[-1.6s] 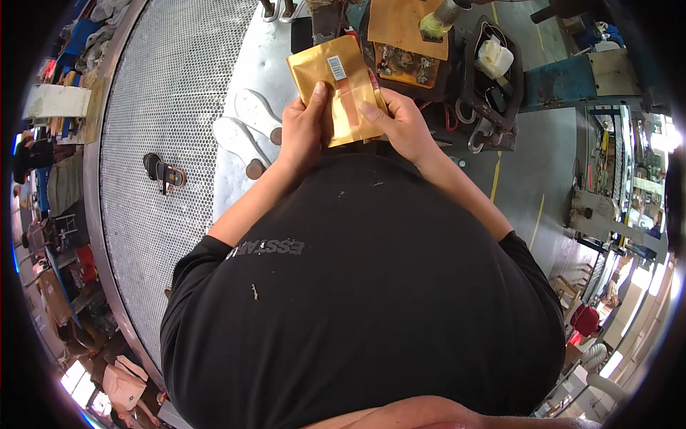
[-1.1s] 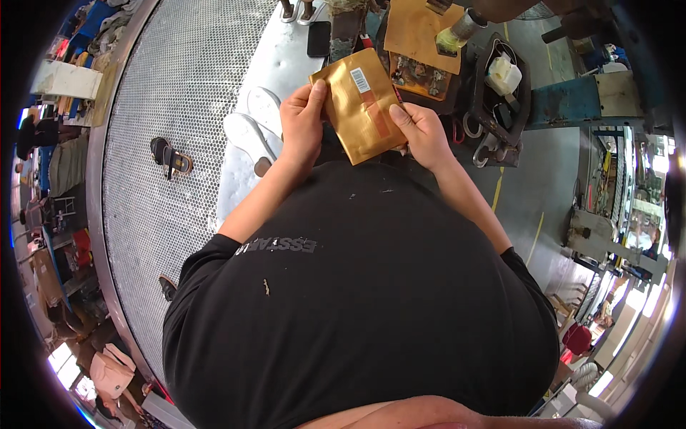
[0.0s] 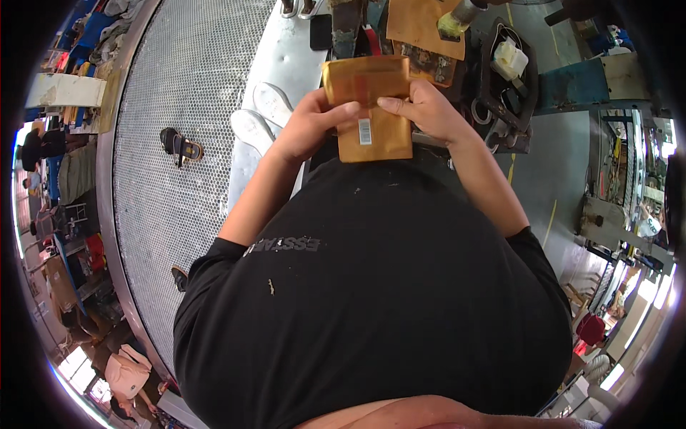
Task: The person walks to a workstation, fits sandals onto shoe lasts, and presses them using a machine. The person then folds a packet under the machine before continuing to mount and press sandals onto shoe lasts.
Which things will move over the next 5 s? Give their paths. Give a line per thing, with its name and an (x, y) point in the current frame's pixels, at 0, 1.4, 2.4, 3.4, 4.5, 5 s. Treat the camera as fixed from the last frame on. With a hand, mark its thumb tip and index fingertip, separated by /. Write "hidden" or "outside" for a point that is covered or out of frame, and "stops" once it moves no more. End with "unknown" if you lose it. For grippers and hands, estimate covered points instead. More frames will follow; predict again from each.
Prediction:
gold foil packet: (369, 108) (377, 171) (428, 33) (422, 19) (430, 20) (421, 20)
left hand: (353, 105)/(362, 95) (347, 152)/(362, 148) (415, 29)/(412, 31) (415, 24)/(414, 14) (409, 18)/(412, 13) (401, 16)/(404, 10)
right hand: (383, 98)/(374, 88) (399, 138)/(398, 147) (446, 42)/(448, 42) (431, 29)/(432, 18) (447, 34)/(446, 26) (439, 28)/(440, 20)

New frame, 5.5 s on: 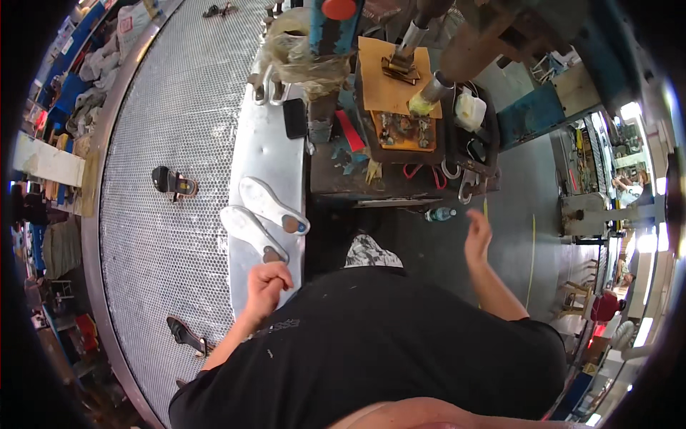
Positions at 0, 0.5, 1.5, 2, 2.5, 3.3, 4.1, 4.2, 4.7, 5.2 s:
gold foil packet: (400, 71) (400, 71) (380, 153) (368, 286) (401, 285) hidden (342, 277) (325, 297) (354, 342) hidden
left hand: (280, 275)/(289, 277) (304, 300)/(307, 307) (364, 155)/(359, 152) (349, 282)/(360, 272) (376, 257)/(380, 257) (443, 260)/(442, 258) (360, 274)/(360, 265) (338, 288)/(338, 278) (360, 348)/(353, 330) (361, 326)/(359, 319)
right hand: (475, 222)/(471, 213) (415, 265)/(410, 256) (388, 164)/(391, 154) (375, 247)/(365, 241) (413, 258)/(401, 232) (449, 264)/(448, 262) (347, 260)/(335, 240) (333, 278)/(318, 260) (388, 324)/(378, 320) (401, 325)/(391, 326)

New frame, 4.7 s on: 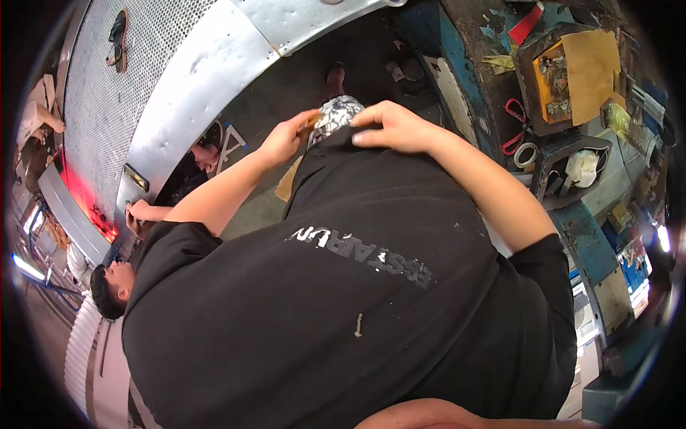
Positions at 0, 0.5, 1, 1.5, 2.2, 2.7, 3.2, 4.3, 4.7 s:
silver shoe last with blue heel: outside outside outside outside outside outside outside outside (520, 44)
left hand: (300, 136)/(317, 113) (329, 119)/(335, 112) (320, 92)/(316, 82) (306, 73)/(300, 74) (309, 77)/(311, 74) outside unknown
right hand: (363, 147)/(357, 132) (392, 166)/(382, 153) (381, 112)/(367, 99) (410, 103)/(404, 89) (421, 151)/(418, 138) (398, 93)/(401, 83) (384, 78)/(395, 68) outside (470, 90)/(526, 96)

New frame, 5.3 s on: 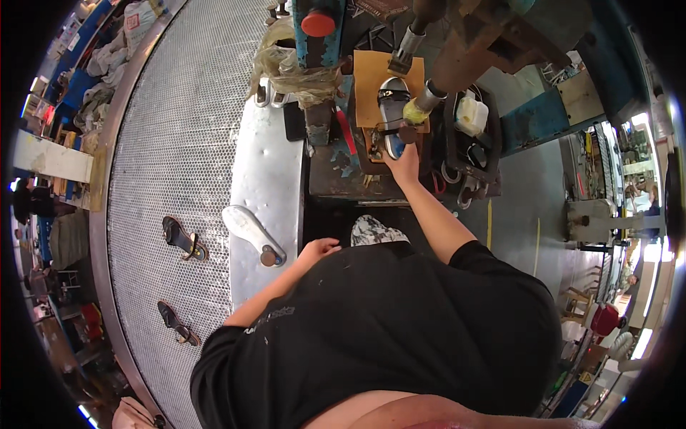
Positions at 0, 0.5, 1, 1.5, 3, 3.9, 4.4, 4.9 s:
silver shoe last with blue heel: (394, 118) (394, 100) (402, 104) (382, 166) (397, 117) (412, 106) (365, 183) (296, 244)
black strappy sandal with tan sole: (393, 110) (389, 93) (395, 97) (374, 157) (396, 105) (410, 96) (372, 153) (170, 174)
black strappy sandal with tan sole: (184, 238) (184, 238) (184, 238) (190, 208) (176, 124) stops
black strappy sandal with tan sole: (178, 323) (178, 323) (178, 323) (178, 323) (178, 323) (171, 301) (186, 289) (204, 226)
left hand: (339, 249)/(336, 240) (302, 264)/(299, 254) (214, 244)/(202, 257) (202, 219)/(206, 216) (308, 264)/(314, 244) (194, 308)/(187, 318) (233, 264)/(232, 251) (245, 201)/(248, 189)
right hand: (385, 150)/(403, 130) (392, 134)/(408, 123) (391, 130)/(416, 117) (373, 196)/(393, 179) (389, 150)/(406, 136) (402, 127)/(427, 116) (357, 210)/(370, 189) (331, 281)/(325, 254)

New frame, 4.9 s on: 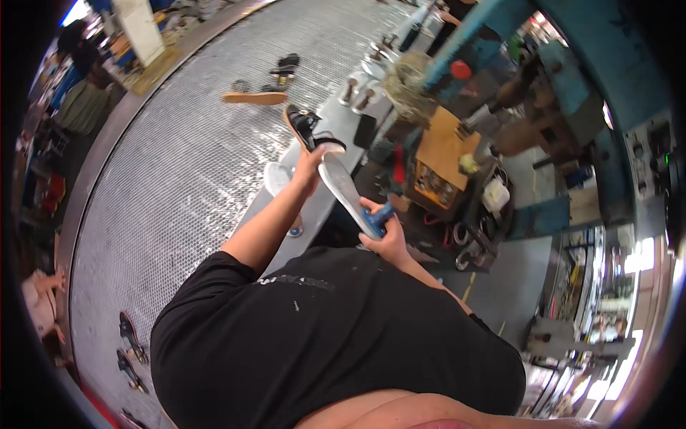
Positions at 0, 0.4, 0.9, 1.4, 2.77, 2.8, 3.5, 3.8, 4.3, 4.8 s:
silver shoe last with blue heel: (352, 195) (434, 185) (452, 162) (457, 152) (456, 176) (459, 176) (402, 204) (328, 198) (390, 197) (437, 166)
black strappy sandal with tan sole: (254, 97) (240, 85) stops
black strappy sandal with tan sole: (309, 131) (435, 175) (452, 154) (459, 142) (460, 166) (464, 165) (410, 191) (306, 117) (271, 104) (271, 104)
black strappy sandal with tan sole: (132, 337) (132, 337) (132, 337) (132, 337) (139, 268) (141, 261) (226, 205) (271, 147) (385, 185) (438, 161)
left hand: (325, 147)/(328, 141) (368, 201)/(368, 182) (308, 227)/(310, 216) (178, 297)/(172, 300) (128, 279)/(121, 277) (125, 286)/(118, 283) (243, 226)/(251, 216) (289, 162)/(295, 157) (388, 224)/(384, 200) (284, 220)/(275, 201)
right hand: (365, 235)/(374, 210) (416, 204)/(433, 199) (439, 169)/(455, 169) (444, 160)/(459, 161) (446, 193)/(466, 183) (446, 192)/(465, 182) (390, 221)/(406, 210) (343, 241)/(356, 217) (379, 245)/(399, 223) (417, 190)/(434, 186)

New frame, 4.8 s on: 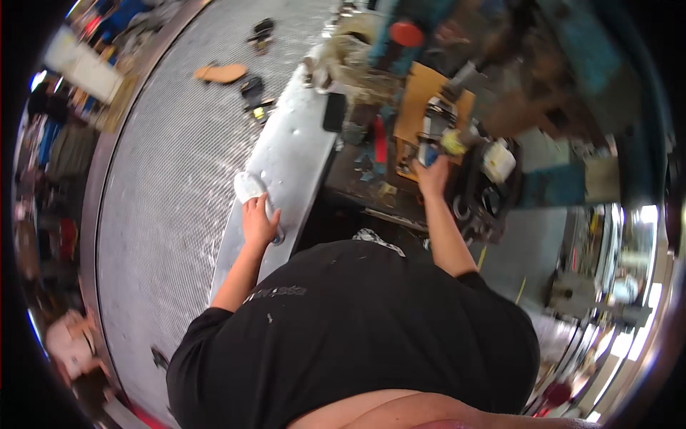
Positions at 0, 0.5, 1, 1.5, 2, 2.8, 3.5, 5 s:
silver shoe last with blue heel: (434, 133) (441, 129) (393, 178) (290, 208) (291, 186) (282, 190) (316, 200) (422, 133)
black strappy sandal with tan sole: (437, 124) (448, 113) (407, 151) (262, 87) stops
black strappy sandal with tan sole: (161, 358) (161, 358) (161, 358) (161, 358) (161, 358) (196, 301) (315, 156) (427, 135)
left hand: (280, 212)/(269, 194) (283, 218)/(275, 206) (356, 220)/(365, 207) (224, 232)/(224, 224) (189, 388)/(189, 392) (149, 292)/(148, 291) (309, 193)/(331, 182) (261, 228)/(256, 217)
right hand: (415, 161)/(434, 155) (428, 147)/(448, 144) (380, 196)/(403, 180) (309, 237)/(305, 211) (309, 221)/(311, 200) (295, 222)/(300, 208) (327, 234)/(333, 221) (409, 159)/(437, 155)

